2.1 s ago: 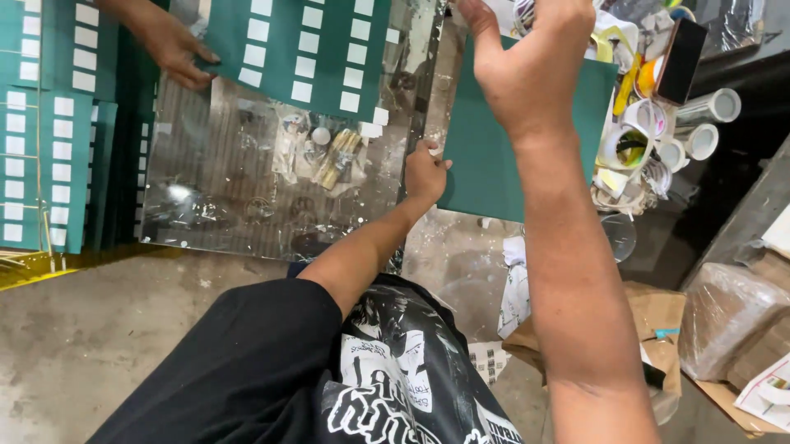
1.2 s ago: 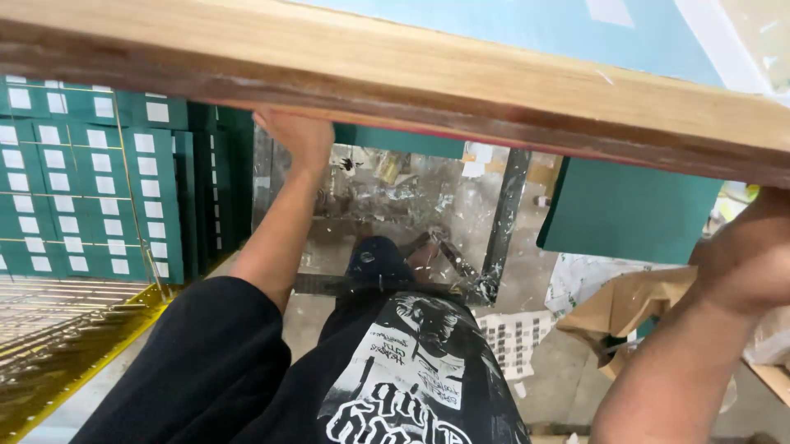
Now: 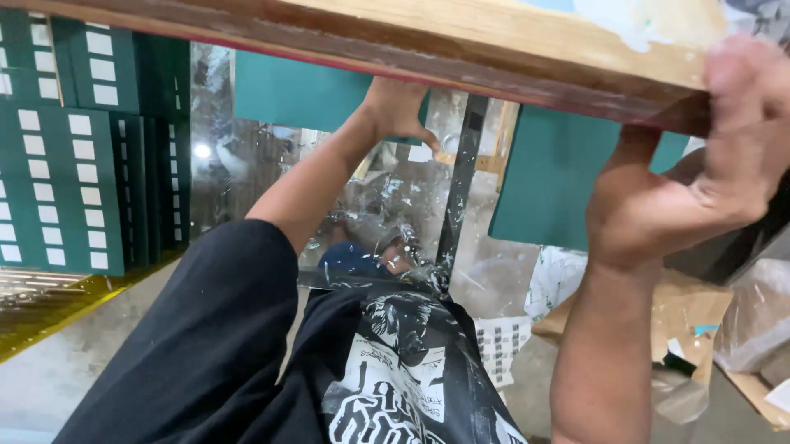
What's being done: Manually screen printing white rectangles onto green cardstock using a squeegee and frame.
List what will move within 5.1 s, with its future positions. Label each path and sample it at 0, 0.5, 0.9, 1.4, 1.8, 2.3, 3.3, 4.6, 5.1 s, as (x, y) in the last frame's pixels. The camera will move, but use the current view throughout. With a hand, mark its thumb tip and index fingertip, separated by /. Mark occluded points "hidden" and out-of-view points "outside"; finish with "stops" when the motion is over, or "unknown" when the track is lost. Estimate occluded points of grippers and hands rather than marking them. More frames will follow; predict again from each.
wooden screen printing frame: (494, 37) outside outside outside outside outside outside outside outside
ink-covered squeegee: hidden outside outside outside outside (435, 91) outside hidden hidden
green cardstock sheet: (321, 92) hidden hidden hidden hidden hidden hidden outside outside
left hand: (429, 150)/(428, 74) (250, 134)/(186, 82) (257, 136)/(192, 89) (260, 124)/(209, 101) (259, 122)/(208, 100) (262, 129)/(200, 101) (265, 134)/(203, 115) outside (494, 124)/(458, 120)
right hand: (667, 106)/(733, 60) (503, 176)/(512, 152) outside outside outside (379, 61)/(367, 40) outside outside outside

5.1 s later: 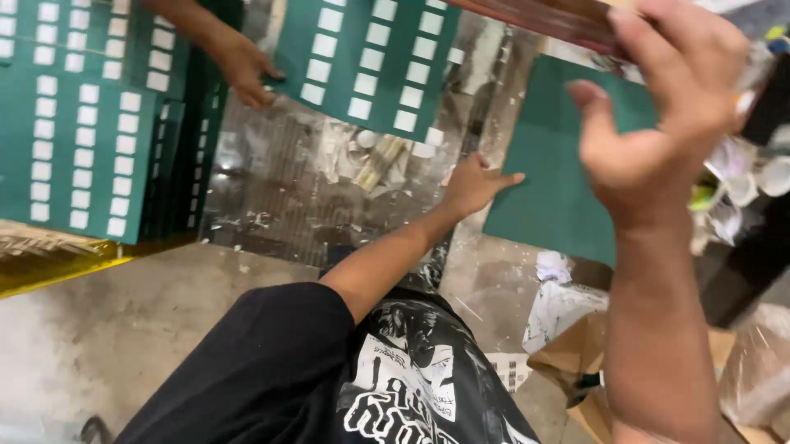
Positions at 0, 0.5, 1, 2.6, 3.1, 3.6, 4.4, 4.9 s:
wooden screen printing frame: (555, 19) (527, 73) (509, 43) hidden outside outside outside (400, 17)
ink-covered squeegee: hidden hidden hidden hidden hidden outside outside (418, 109)
green cardstock sheet: (562, 160) (576, 194) (381, 110) (319, 86) hidden hidden hidden hidden
left hand: (519, 178)/(484, 170) (476, 185)/(467, 184) (294, 97)/(293, 92) unknown
right hand: (595, 103)/(623, 39) (580, 151)/(623, 98) (663, 190)/(703, 174) (603, 323)/(636, 318) outside outside outside (422, 115)/(411, 95)

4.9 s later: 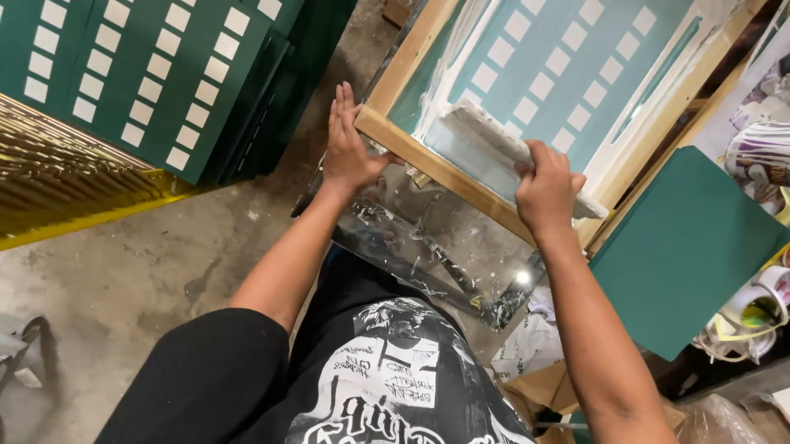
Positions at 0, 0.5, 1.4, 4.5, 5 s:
wooden screen printing frame: (562, 74) (557, 97) (586, 14) hidden (687, 190)
ink-covered squeegee: (525, 160) (515, 163) outside hidden hidden
green cardstock sheet: (685, 247) (685, 247) (685, 247) (438, 119) (485, 123)
left hand: (404, 156)/(359, 102) (406, 155)/(358, 100) (403, 136)/(369, 93) (511, 196)/(533, 164) (469, 111)/(475, 79)
right hand: (525, 166)/(525, 145) (494, 171)/(516, 154) outside unknown

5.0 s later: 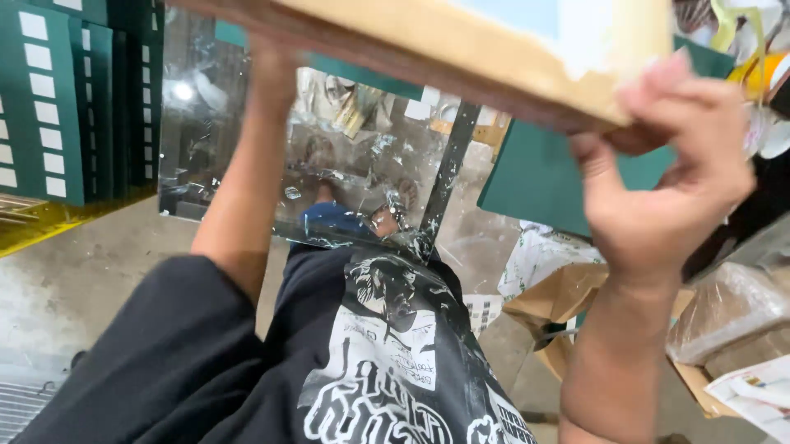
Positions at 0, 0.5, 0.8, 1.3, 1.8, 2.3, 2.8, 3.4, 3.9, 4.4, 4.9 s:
wooden screen printing frame: (481, 43) outside outside outside outside (428, 23) outside outside outside outside (590, 60)
ink-covered squeegee: hidden hidden outside outside outside (429, 124) (453, 32) outside outside hidden hidden
green cardstock sheet: (562, 166) (562, 166) (562, 166) (562, 166) (562, 166) (562, 166) (562, 166) (562, 166) (562, 166) (562, 166) (538, 162)
left hand: (316, 63)/(316, 27) (267, 118)/(199, 57) (290, 127)/(218, 79) (293, 127)/(244, 92) (293, 134)/(245, 102) (312, 143)/(250, 111) (309, 142)/(254, 115) (304, 141)/(252, 110) (291, 133)/(232, 96) outside (494, 186)/(458, 146)
right hand: (592, 122)/(646, 93) (505, 136)/(513, 116) outside outside outside (429, 131)/(425, 110) (439, 52)/(453, 22) outside outside unknown

